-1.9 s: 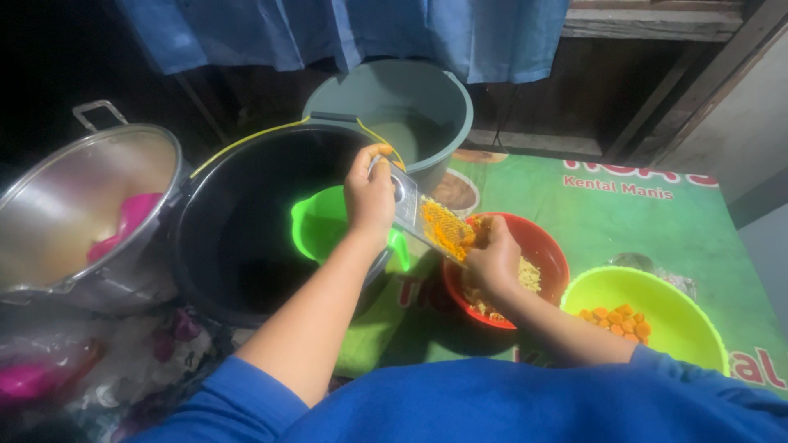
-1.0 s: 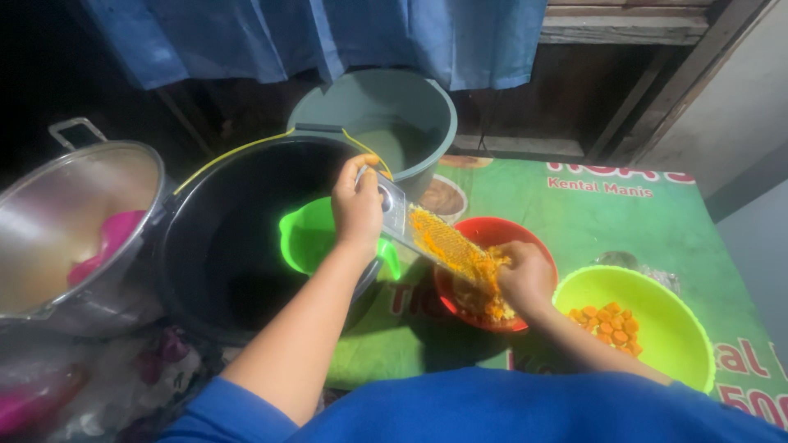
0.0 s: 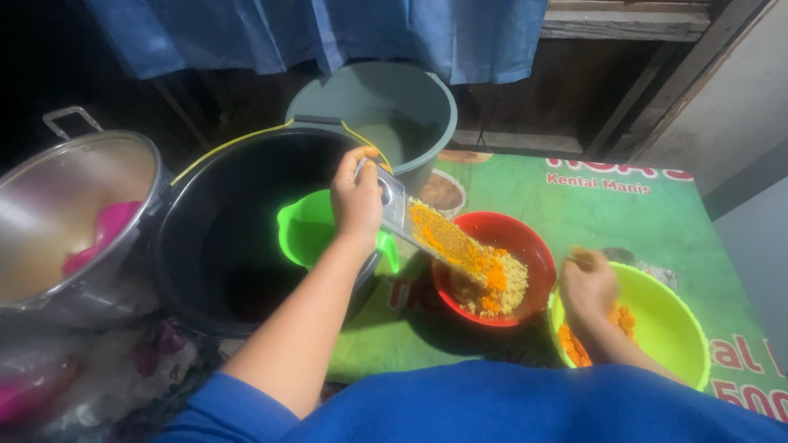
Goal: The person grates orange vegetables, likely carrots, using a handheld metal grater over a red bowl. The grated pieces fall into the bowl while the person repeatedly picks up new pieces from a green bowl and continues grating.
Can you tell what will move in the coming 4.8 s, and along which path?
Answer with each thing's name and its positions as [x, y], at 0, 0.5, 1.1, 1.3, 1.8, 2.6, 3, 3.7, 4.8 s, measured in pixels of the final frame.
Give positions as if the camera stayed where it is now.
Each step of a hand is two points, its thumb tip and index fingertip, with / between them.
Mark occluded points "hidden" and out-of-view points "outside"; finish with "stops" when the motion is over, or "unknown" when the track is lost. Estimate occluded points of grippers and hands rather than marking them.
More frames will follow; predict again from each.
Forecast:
small carrot piece: [582, 258] [443, 231] [455, 238] [459, 246] [458, 238] [464, 236] [447, 228] [479, 256] [456, 233]
right hand: [570, 261]/[576, 251] [440, 241]/[445, 229] [455, 245]/[458, 242] [458, 245]/[462, 241] [455, 242]/[460, 240] [462, 239]/[464, 238] [453, 236]/[451, 232] [474, 254]/[475, 252] [458, 237]/[457, 236]

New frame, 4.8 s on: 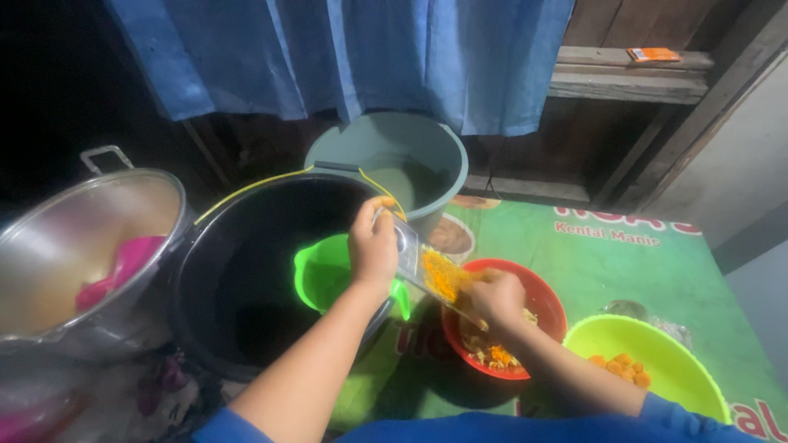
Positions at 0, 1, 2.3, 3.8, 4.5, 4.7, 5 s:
flat metal grater: [436, 274] [437, 275] [437, 276] [436, 275] [417, 271] [422, 271] [437, 279]
small carrot piece: [464, 282] [464, 280] [477, 293] [471, 291] [433, 260] [439, 276] [485, 301]
right hand: [466, 287]/[465, 285] [463, 284]/[463, 285] [475, 303]/[476, 301] [472, 296]/[471, 295] [434, 274]/[435, 249] [437, 291]/[434, 281] [480, 315]/[485, 297]

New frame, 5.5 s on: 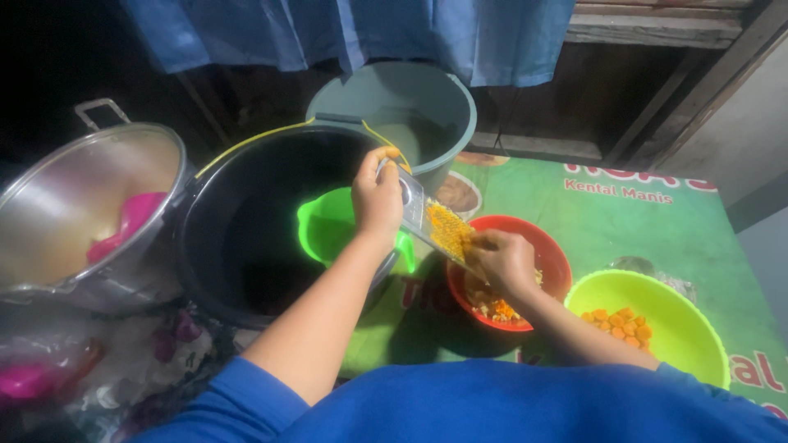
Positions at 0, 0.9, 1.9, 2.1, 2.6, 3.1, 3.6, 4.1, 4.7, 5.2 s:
right hand: [471, 247]/[473, 237] [467, 241]/[461, 229] [465, 233]/[471, 232] [460, 233]/[465, 226] [465, 234]/[465, 223] [474, 238]/[475, 230] [473, 236]/[474, 226] [477, 236]/[476, 226] [473, 232]/[478, 228] [480, 237]/[483, 233]

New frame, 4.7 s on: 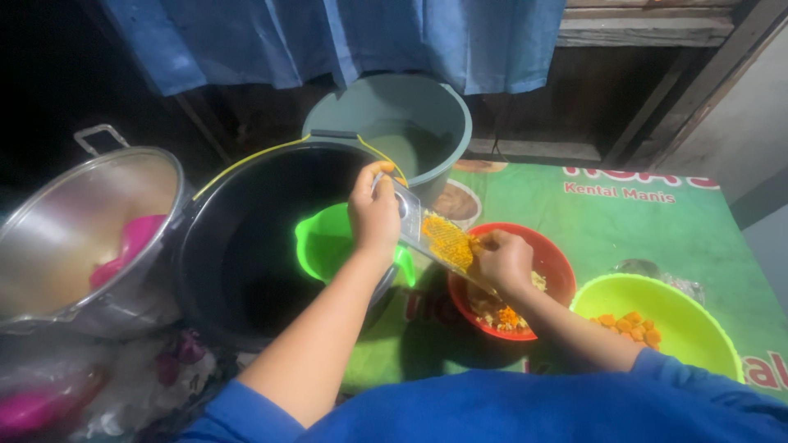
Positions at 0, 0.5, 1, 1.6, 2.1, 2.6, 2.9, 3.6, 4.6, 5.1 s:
flat metal grater: [440, 240] [441, 241] [441, 240] [420, 233] [427, 232] [425, 232] [439, 241] [426, 232] stops
small carrot piece: [477, 245] [484, 251] [481, 250] [432, 226] [436, 227] [434, 226] [481, 249] [435, 220] [444, 231] [448, 238]
right hand: [471, 242]/[475, 238] [478, 247]/[481, 243] [483, 254]/[481, 246] [439, 244]/[444, 231] [445, 244]/[442, 233] [442, 242]/[441, 230] [475, 258]/[481, 247] [449, 233]/[443, 216] [451, 246]/[449, 234] [457, 248]/[453, 238]

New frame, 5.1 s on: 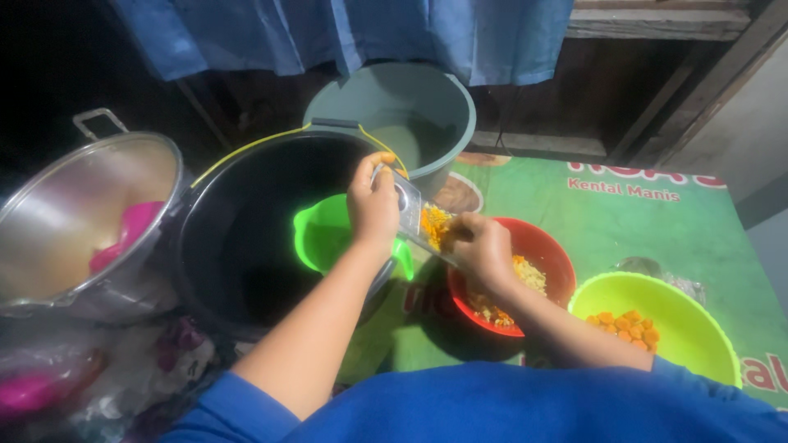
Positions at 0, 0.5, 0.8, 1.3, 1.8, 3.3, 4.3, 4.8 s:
small carrot piece: [449, 231] [456, 236] [496, 264] [480, 245] [494, 257] [483, 251] [437, 218] [438, 213]
right hand: [459, 242]/[455, 232] [460, 251]/[459, 241] [489, 271]/[492, 265] [482, 249]/[480, 241] [488, 256]/[490, 255] [489, 256]/[486, 251] [451, 228]/[443, 208] [453, 223]/[443, 205]

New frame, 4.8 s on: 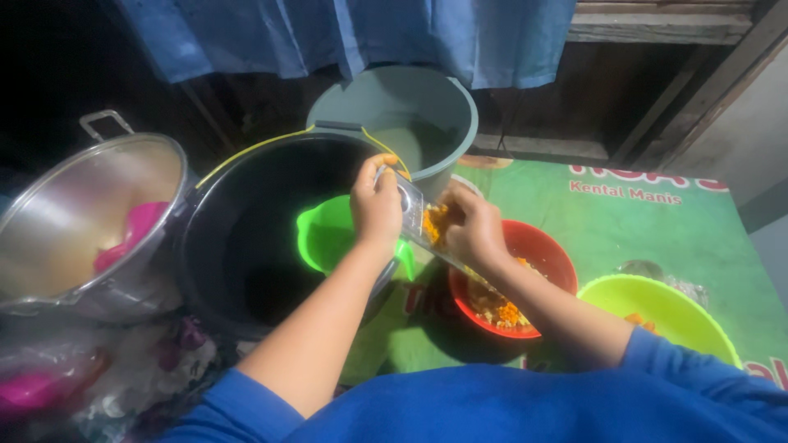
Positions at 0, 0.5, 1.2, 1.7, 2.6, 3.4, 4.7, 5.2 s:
small carrot piece: [441, 214] [467, 218] [463, 220] [483, 237] [486, 240] [476, 232] [436, 208] [493, 253]
right hand: [456, 225]/[445, 207] [475, 230]/[469, 216] [469, 243]/[466, 225] [485, 252]/[481, 236] [486, 246]/[493, 234] [478, 248]/[482, 231] [446, 229]/[440, 205] [492, 261]/[498, 246]

